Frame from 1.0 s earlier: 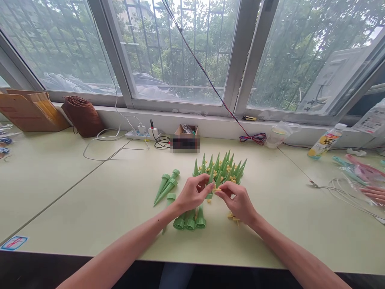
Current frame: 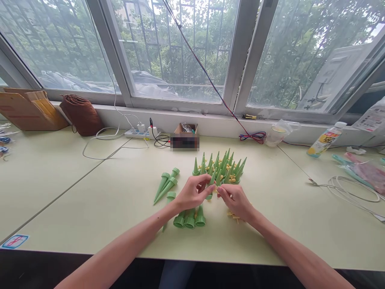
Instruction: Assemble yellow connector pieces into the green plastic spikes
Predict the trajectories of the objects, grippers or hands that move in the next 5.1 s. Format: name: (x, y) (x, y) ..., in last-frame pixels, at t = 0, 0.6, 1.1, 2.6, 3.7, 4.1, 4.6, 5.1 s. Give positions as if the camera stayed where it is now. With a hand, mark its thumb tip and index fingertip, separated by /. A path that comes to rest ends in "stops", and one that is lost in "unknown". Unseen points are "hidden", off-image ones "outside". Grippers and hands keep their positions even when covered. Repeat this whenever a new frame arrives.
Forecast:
right hand: (218, 187)/(221, 200) (217, 189)/(216, 189) (216, 189)/(216, 187) (215, 190)/(216, 192) (216, 187)/(218, 192) (218, 185)/(221, 196) (216, 188)/(219, 189) (217, 187)/(217, 186)

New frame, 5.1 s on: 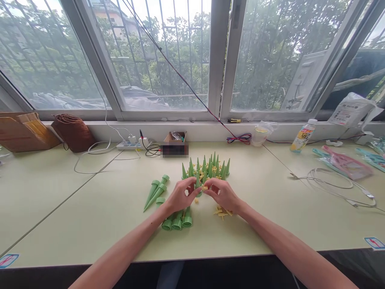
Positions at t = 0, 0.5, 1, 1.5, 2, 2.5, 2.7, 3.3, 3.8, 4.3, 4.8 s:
green plastic spike: (198, 184) (198, 185) (197, 179) (202, 188) stops
yellow connector piece: (205, 188) (204, 190) (204, 186) (206, 193) stops
left hand: (200, 188)/(195, 191) (199, 190)/(195, 192) (202, 184)/(196, 185) (203, 196)/(199, 197) (203, 198)/(205, 197) (199, 195)/(203, 196) (199, 196)/(203, 197) (201, 195)/(205, 196) stops
right hand: (204, 190)/(204, 189) (202, 191)/(205, 192) (204, 189)/(206, 191) (208, 196)/(207, 195) (209, 194)/(209, 195) (210, 193)/(207, 195) (210, 193)/(208, 195) (210, 193)/(210, 194) (211, 194)/(213, 199) (211, 192)/(209, 195) (211, 192)/(212, 196)

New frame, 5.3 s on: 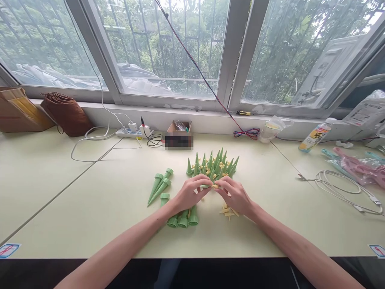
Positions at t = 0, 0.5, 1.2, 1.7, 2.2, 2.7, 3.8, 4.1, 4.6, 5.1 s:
green plastic spike: (206, 186) (206, 187) (205, 190) (206, 187) (206, 189) (204, 191) (204, 194) (204, 192) (199, 183) (174, 166)
yellow connector piece: (215, 186) (215, 188) (215, 190) (215, 189) (216, 189) (215, 190) (216, 192) (215, 191) (207, 183) (179, 163)
left hand: (211, 188)/(214, 187) (212, 190)/(216, 189) (211, 193)/(216, 191) (213, 193)/(215, 187) (211, 193)/(216, 190) (211, 192)/(216, 192) (212, 194)/(216, 196) (212, 193)/(216, 196) (205, 185)/(205, 186) (179, 161)/(176, 165)
right hand: (217, 189)/(215, 187) (218, 190)/(215, 188) (219, 191)/(215, 191) (220, 191)/(215, 189) (220, 192)/(216, 189) (219, 192)/(216, 192) (218, 193)/(219, 197) (217, 192)/(219, 196) (219, 189)/(227, 198) (216, 192)/(225, 201)

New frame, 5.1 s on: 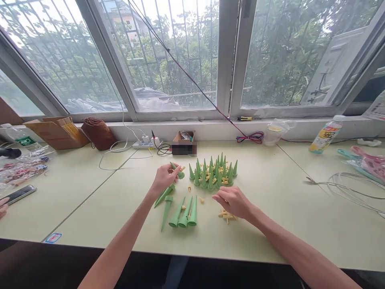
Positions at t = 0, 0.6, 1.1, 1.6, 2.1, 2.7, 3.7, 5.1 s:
green plastic spike: (178, 171) (186, 172) stops
green plastic spike: (164, 196) (164, 196) (164, 196) (164, 196) (164, 196) (164, 196) (164, 196) (213, 184)
pile of yellow connectors: (227, 214) (227, 214) (227, 214) (230, 210) (231, 210) (228, 203) (218, 201) (218, 201)
left hand: (182, 167)/(181, 171) (188, 168)/(184, 167) (199, 224)/(200, 209) (203, 218)/(204, 208) (219, 225)/(214, 208) (229, 221)/(225, 208) (159, 202)/(158, 202) (210, 183)/(212, 182)
right hand: (215, 195)/(225, 204) (215, 193)/(224, 202) (219, 211)/(225, 201) (227, 223)/(225, 201) (237, 221)/(232, 199) (233, 212)/(231, 203) (221, 192)/(227, 197) (218, 193)/(217, 190)

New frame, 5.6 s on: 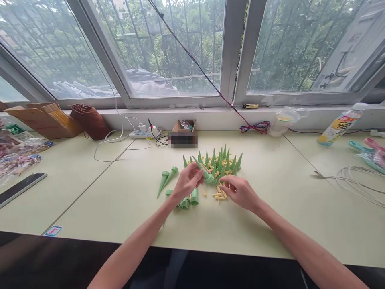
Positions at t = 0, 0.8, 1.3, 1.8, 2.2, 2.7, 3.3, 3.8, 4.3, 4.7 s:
green plastic spike: (205, 173) (209, 179) (209, 180) (209, 180) (209, 180) (210, 180) (210, 178) (211, 180) stops
left hand: (205, 170)/(205, 172) (209, 175)/(208, 179) (210, 175)/(210, 179) (210, 176)/(209, 180) (210, 176)/(209, 180) (210, 176)/(209, 180) (210, 174)/(210, 176) (212, 178)/(211, 180) stops
right hand: (220, 186)/(219, 184) (219, 188)/(220, 193) (221, 188)/(220, 193) (222, 188)/(222, 194) (222, 188)/(222, 193) (220, 191)/(221, 193) (223, 182)/(222, 185) (221, 185)/(222, 186) (221, 189)/(215, 188) (220, 188)/(217, 185)

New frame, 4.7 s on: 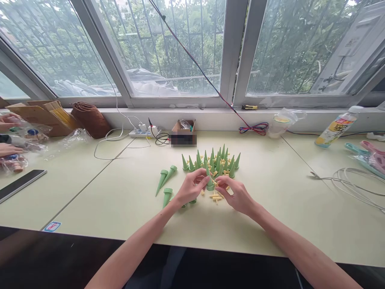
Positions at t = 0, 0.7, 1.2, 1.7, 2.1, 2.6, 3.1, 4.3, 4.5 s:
left hand: (211, 177)/(208, 182) (211, 178)/(211, 182) (212, 183)/(212, 185) stops
right hand: (218, 188)/(215, 184) (222, 185)/(214, 182) (223, 182)/(216, 180) (219, 186)/(216, 181) (219, 186)/(216, 189) (219, 186)/(220, 195) (216, 191)/(214, 183) (218, 188)/(217, 181) (219, 187)/(217, 181)

